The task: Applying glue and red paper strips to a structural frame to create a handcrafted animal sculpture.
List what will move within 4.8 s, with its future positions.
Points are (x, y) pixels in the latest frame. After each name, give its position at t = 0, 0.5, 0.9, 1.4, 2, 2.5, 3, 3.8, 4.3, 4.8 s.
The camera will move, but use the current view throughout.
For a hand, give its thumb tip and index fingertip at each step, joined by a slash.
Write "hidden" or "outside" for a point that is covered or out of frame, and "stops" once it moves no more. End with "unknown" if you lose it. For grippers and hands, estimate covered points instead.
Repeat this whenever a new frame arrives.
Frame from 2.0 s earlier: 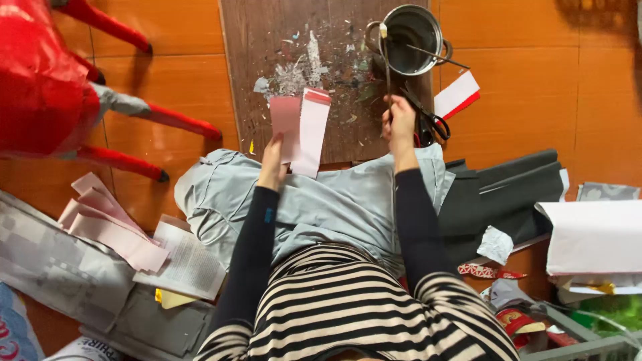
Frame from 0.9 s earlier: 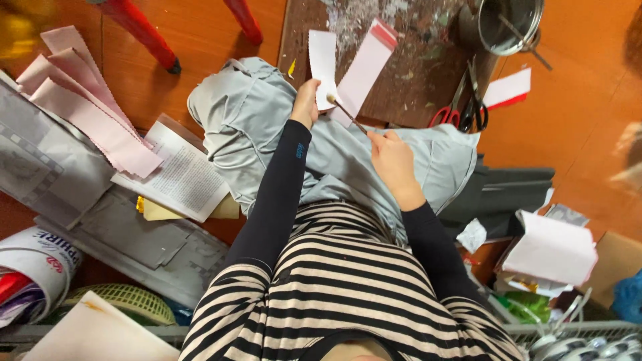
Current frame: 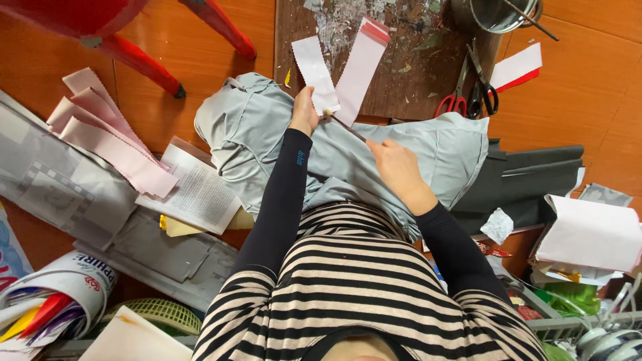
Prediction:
red paper strip with white back: (315, 73) (314, 72) (314, 71) (313, 48) (321, 42) (319, 63) (296, 79) (288, 83) (278, 121) (89, 89)
wooden glue brush: (347, 127) (331, 62) (351, 58) (341, 108) (495, 70) stops
left hand: (312, 85)/(323, 82) (311, 84)/(321, 80) (310, 84)/(321, 81) (299, 45)/(313, 36) (301, 41)/(327, 26) (296, 53)/(318, 39) (277, 62)/(297, 56) (267, 68)/(289, 56) (282, 127)/(253, 99) outside
right hand: (380, 152)/(370, 141) (351, 93)/(343, 79) (365, 88)/(358, 76) (372, 146)/(366, 131) (396, 66)/(392, 50) (347, 96)/(328, 92) (334, 104)/(313, 97) (313, 97)/(307, 97) (296, 108)/(294, 111) outside

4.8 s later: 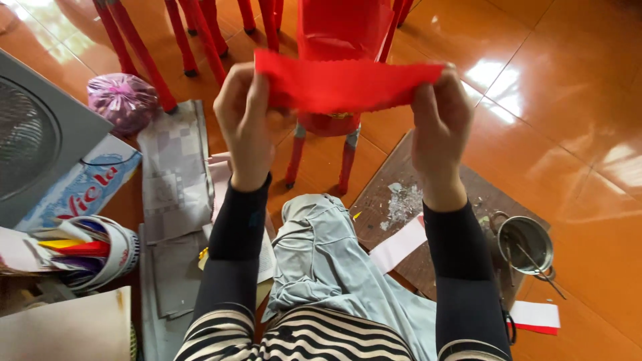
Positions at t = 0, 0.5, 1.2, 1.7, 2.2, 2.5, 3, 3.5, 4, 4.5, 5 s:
red paper strip with white back: (346, 85) (336, 66) (330, 63) (319, 62) (320, 60) (320, 61) (324, 74) (328, 70) (323, 56) (306, 49) (248, 49)
left hand: (260, 72)/(274, 78) (267, 32)/(282, 59) (274, 29)/(285, 56) (266, 32)/(284, 48) (297, 40)/(291, 24) (283, 50)/(283, 34) (277, 97)/(301, 67) (283, 92)/(327, 82) (295, 75)/(303, 54) (300, 74)/(310, 74) (318, 143)/(298, 122)
right hand: (423, 84)/(417, 84) (396, 66)/(382, 63) (385, 70)/(361, 67) (370, 66)/(342, 59) (360, 69)/(323, 56) (357, 84)/(339, 69) (376, 98)/(353, 67) (370, 98)/(336, 76) (372, 91)/(374, 48) (354, 96)/(340, 77) (420, 277)/(408, 263)

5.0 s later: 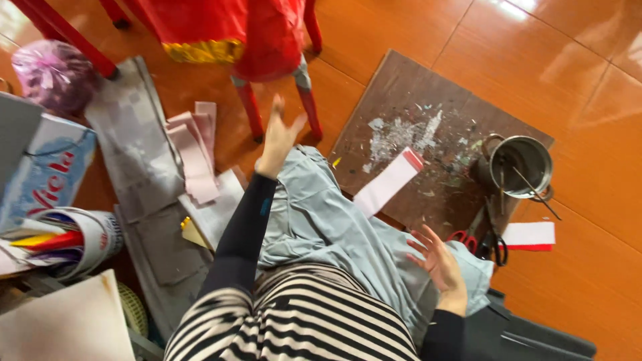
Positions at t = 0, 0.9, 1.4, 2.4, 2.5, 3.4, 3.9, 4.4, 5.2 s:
red paper horse sculpture: (261, 35) (287, 37) (368, 58) (387, 61) (390, 61) (399, 76) (392, 76) (354, 48) (421, 112)
left hand: (303, 116)/(278, 95) (284, 88)/(285, 86) (348, 133)/(350, 127) (336, 148)/(351, 140) (334, 148)/(351, 138) (345, 166)/(351, 165) (340, 165)/(349, 161) (333, 129)/(330, 127) (340, 111)/(356, 100)
right hand: (430, 242)/(417, 228) (471, 172)/(478, 167) (378, 142)/(373, 126) (363, 121)/(369, 124) (362, 121)/(369, 123) (507, 115)/(516, 100) (478, 133)/(476, 137) (470, 219)/(469, 217) (417, 160)/(421, 158)

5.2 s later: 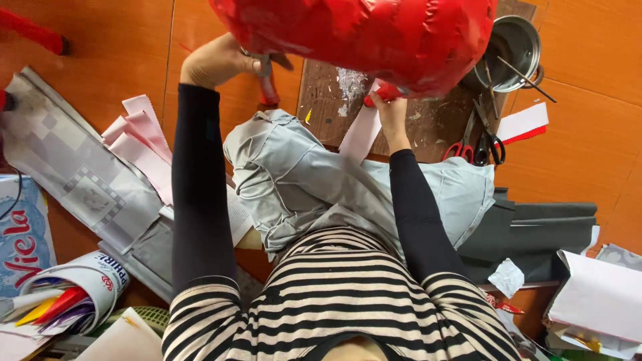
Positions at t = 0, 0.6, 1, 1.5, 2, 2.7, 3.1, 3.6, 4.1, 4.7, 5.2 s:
red paper horse sculpture: (361, 35) (361, 29) outside outside (341, 2) stops
printed booklet: (239, 216) (239, 216) (239, 216) (239, 216) (239, 216) (169, 272) (170, 258) (136, 245) (243, 230) (253, 224) (240, 215)
torn white printed page: hidden hidden hidden hidden hidden hidden hidden hidden (245, 223) (214, 237) (210, 266)
left hand: (267, 79)/(281, 56) (283, 91)/(264, 52) (264, 68)/(245, 37) (250, 27)/outside (139, 243)/(121, 242) (178, 262)/(151, 273) (151, 264)/(160, 249) (121, 241)/(110, 220) (210, 223)/(205, 205) (195, 204)/(204, 199) (186, 208)/(191, 205)
right hand: (371, 92)/(375, 89) (368, 95)/(374, 94) (373, 106)/(382, 89) (351, 94)/(351, 94) (293, 219)/(275, 224) (263, 286)/(249, 286) (258, 265)/(241, 263) (278, 275)/(230, 270) (246, 197)/(236, 175) (244, 247)/(223, 244) (241, 258)/(214, 263)

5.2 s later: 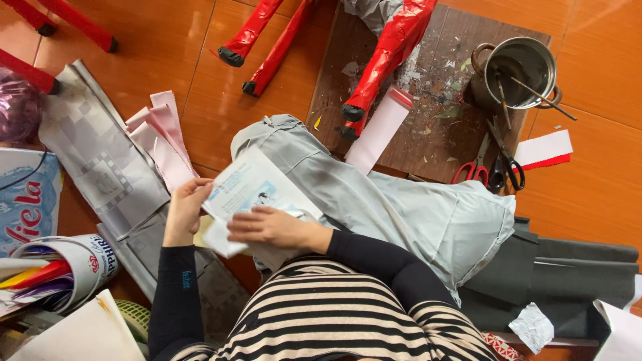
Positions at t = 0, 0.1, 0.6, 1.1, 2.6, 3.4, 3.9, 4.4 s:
printed booklet: (259, 196) (238, 188) (183, 258) (178, 306) stops
torn white printed page: (223, 239) (234, 256) (274, 215) (339, 152) (372, 211) (405, 206) (420, 189) (453, 180)
left hand: (209, 185)/(214, 183) (179, 188)/(179, 182) (137, 251)/(120, 242) (332, 156)/(308, 109) (380, 186)/(368, 187) (384, 210)/(407, 169) (378, 186)/(383, 181) (348, 176)/(350, 170)
right hand: (253, 237)/(227, 235) (262, 251)/(235, 255) (292, 211)/(278, 191) (337, 174)/(378, 133) (384, 182)/(386, 180) (429, 166)/(423, 170) (468, 151)/(455, 162) (532, 158)/(517, 164)

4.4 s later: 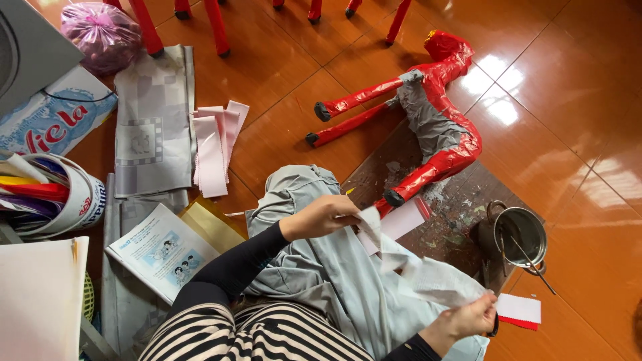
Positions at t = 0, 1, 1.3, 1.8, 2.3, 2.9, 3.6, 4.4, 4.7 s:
torn white printed page: (431, 276) (452, 280) (393, 260) (393, 254) (389, 248) (387, 247) (394, 256) (458, 267) (421, 220)
left hand: (355, 225)/(361, 221) (371, 253)/(384, 245) (381, 265)/(382, 261) (381, 257)/(382, 251) (384, 249)/(395, 226) (379, 245)/(382, 240) (386, 259)/(391, 258) (351, 194)/(357, 191) (383, 259)/(392, 257)
right hand: (496, 294)/(483, 293) (481, 275)/(464, 277) (397, 250)/(395, 253) (394, 258)/(392, 249) (390, 250)/(394, 246) (386, 248)/(388, 243) (405, 249)/(405, 248) (471, 282)/(471, 283) (394, 247)/(399, 246)

